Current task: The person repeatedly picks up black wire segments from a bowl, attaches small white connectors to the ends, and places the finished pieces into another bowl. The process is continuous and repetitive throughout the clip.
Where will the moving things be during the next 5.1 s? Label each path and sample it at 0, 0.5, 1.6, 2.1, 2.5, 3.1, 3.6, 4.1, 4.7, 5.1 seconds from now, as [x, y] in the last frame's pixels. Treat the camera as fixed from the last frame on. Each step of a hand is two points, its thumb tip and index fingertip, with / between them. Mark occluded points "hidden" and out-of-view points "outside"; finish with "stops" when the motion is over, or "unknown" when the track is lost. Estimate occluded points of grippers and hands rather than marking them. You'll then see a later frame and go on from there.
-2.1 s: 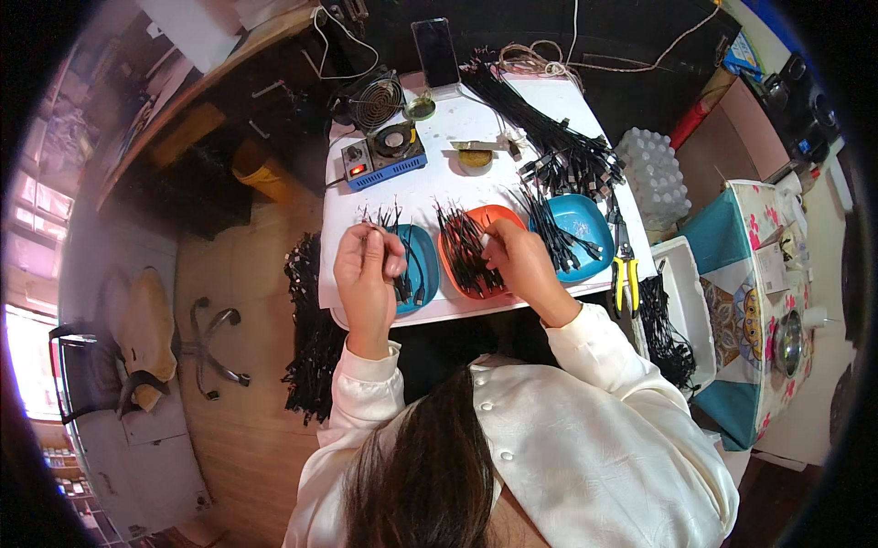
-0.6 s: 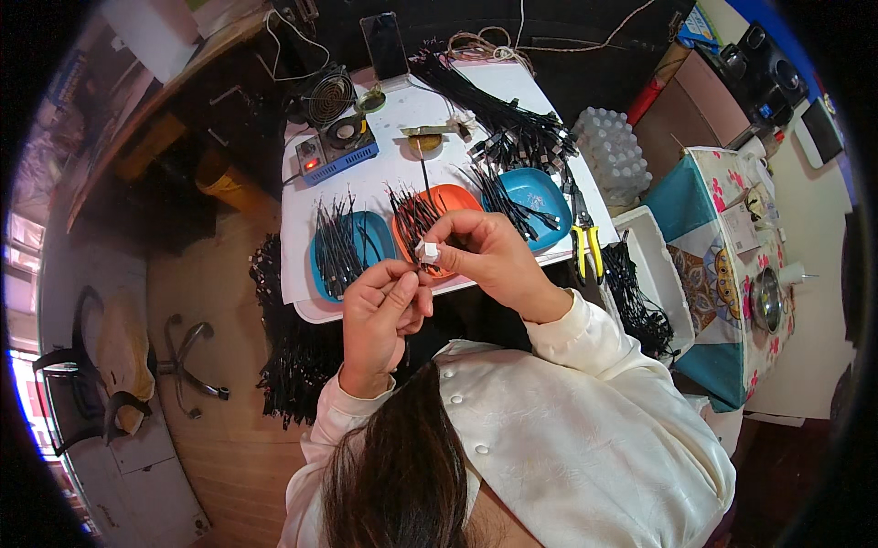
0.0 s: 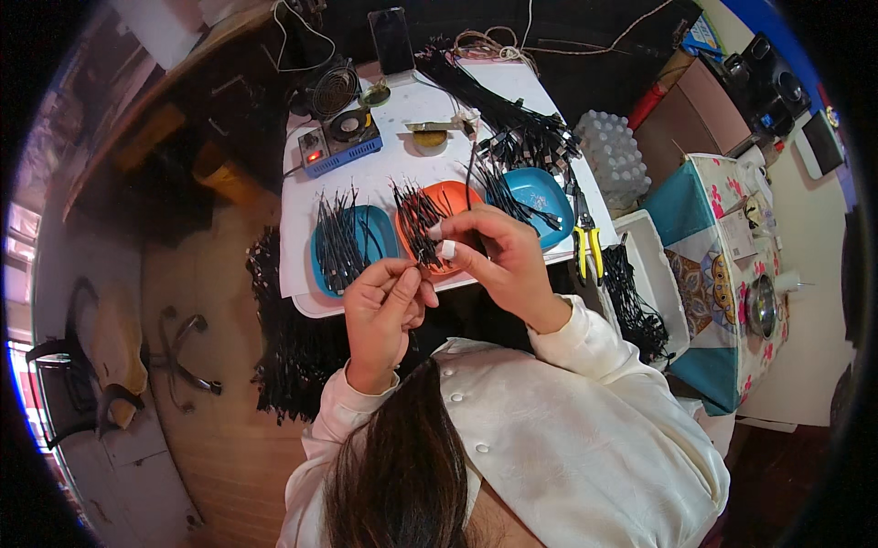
short black cable: [409, 290] [389, 281] [435, 271] [443, 278] [451, 280] [445, 273] [442, 275] [465, 267] [475, 259] [481, 267]
short black cable: [469, 185] [414, 276] [446, 259] [453, 264] [460, 270] [450, 272] [446, 274] [474, 264] hidden hidden
short black cable: hidden hidden hidden hidden hidden [507, 199] [508, 188] [499, 241] [487, 246] [486, 307]
left hand: [409, 272]/[419, 268] [379, 251]/[387, 243] [436, 250]/[448, 243] [440, 257]/[453, 251] [451, 267]/[465, 267] [446, 263]/[455, 259] [442, 259]/[452, 258] [464, 225]/[473, 211] [475, 245]/[485, 238] [474, 254]/[490, 253]
right hand: [444, 253]/[439, 241] [443, 273]/[430, 269] [462, 248]/[463, 243] [469, 248]/[463, 242] [472, 253]/[466, 255] [512, 193]/[517, 188] [508, 185]/[514, 184] [495, 243]/[502, 234] [499, 238]/[496, 228] [501, 241]/[492, 239]

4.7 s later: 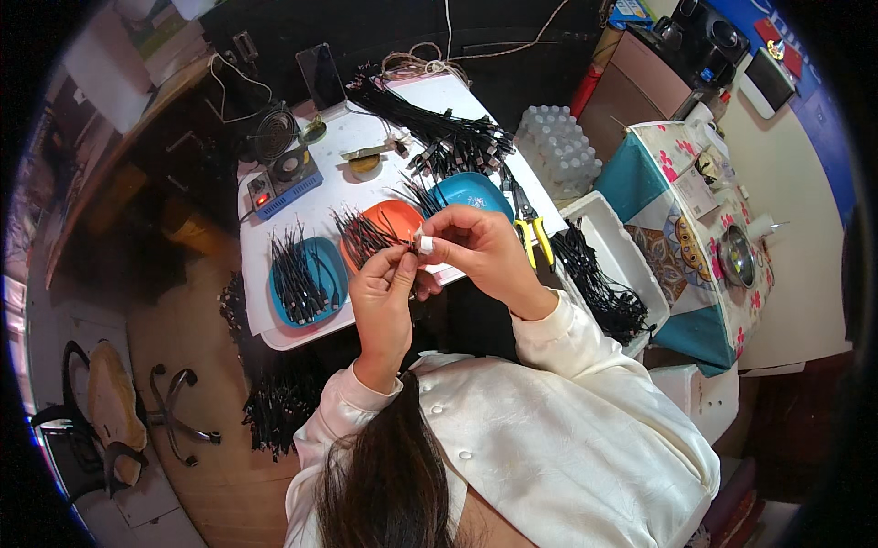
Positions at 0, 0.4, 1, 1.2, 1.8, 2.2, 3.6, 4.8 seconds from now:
short black cable: [410, 269] [415, 274] [415, 277] [420, 282] [380, 276] [360, 285] [405, 362] [427, 352]
short black cable: [418, 253] [426, 311] [421, 312] hidden hidden hidden hidden hidden
long black USB cable: hidden hidden hidden hidden [431, 116] [427, 78] [462, 415] [460, 404]
left hand: [408, 255]/[417, 247] [406, 263]/[421, 260] [408, 268]/[424, 265] [420, 287]/[429, 280] [376, 275]/[387, 277] [352, 263]/[366, 264] [396, 359]/[406, 337] [428, 359]/[435, 350]
right hand: [427, 244]/[424, 235] [428, 246]/[421, 246] [425, 247]/[416, 253] [425, 260]/[421, 268] [441, 120]/[445, 117] [444, 84]/[449, 81] [439, 337]/[439, 333] [437, 329]/[431, 321]

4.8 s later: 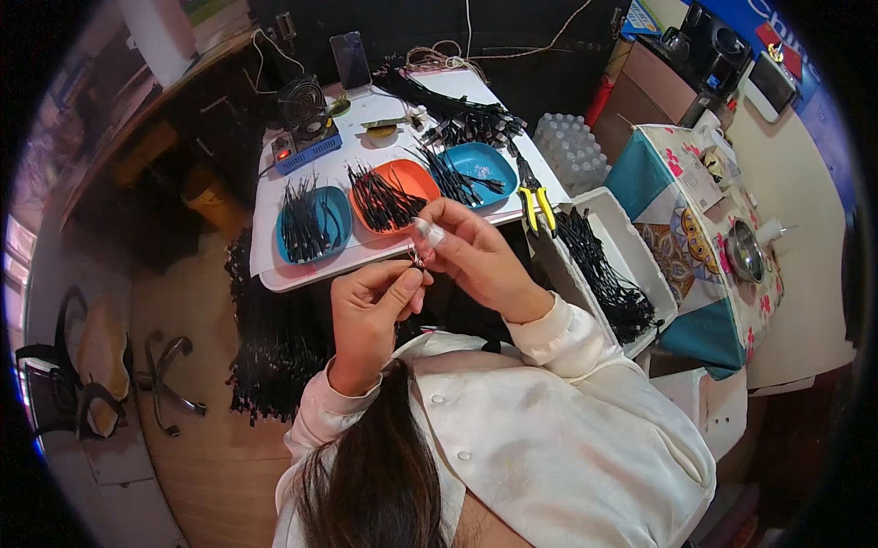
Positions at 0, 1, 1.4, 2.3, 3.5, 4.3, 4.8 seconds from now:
short black cable: [417, 271] [429, 306] [437, 307] [441, 321] [438, 327] [441, 336] [440, 336]
long black USB cable: [446, 333] [479, 348] [483, 348] [488, 349] hidden hidden [491, 350]
left hand: [416, 276]/[425, 273] [426, 310]/[434, 318] [429, 318]/[434, 306] [435, 326]/[438, 316] [434, 333]/[437, 322] [436, 338]/[439, 331] [426, 334]/[439, 325]
right hand: [428, 239]/[423, 236] [456, 307]/[447, 290] [457, 304]/[458, 299] [458, 318]/[454, 316] [448, 323]/[452, 314] [459, 341]/[456, 329] [457, 330]/[456, 320]

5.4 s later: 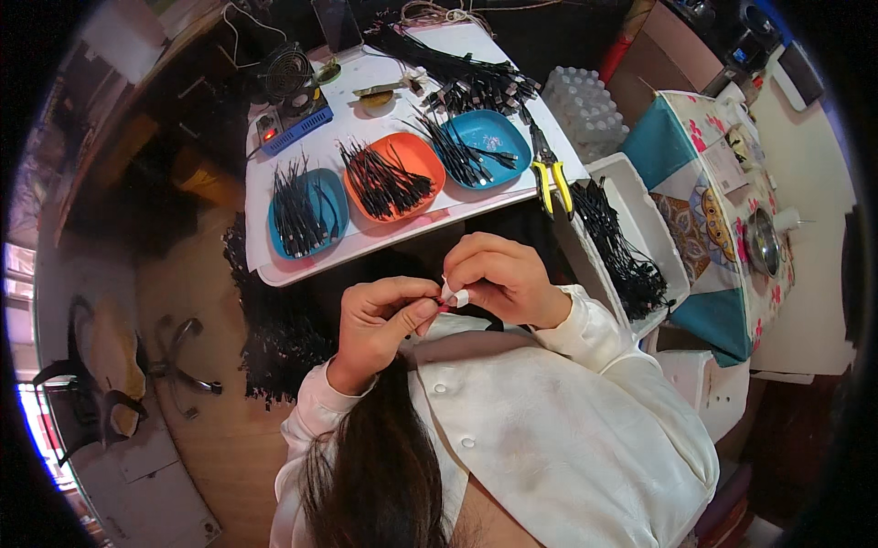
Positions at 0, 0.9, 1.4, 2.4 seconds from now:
short black cable: [438, 301] [351, 118] [348, 120] [275, 121]
left hand: [432, 306]/[437, 292] [357, 119]/[354, 120] [353, 120]/[350, 122] [277, 121]/[273, 121]
right hand: [452, 298]/[450, 285] [434, 212]/[415, 188] [436, 206]/[420, 186] [436, 214]/[422, 206]

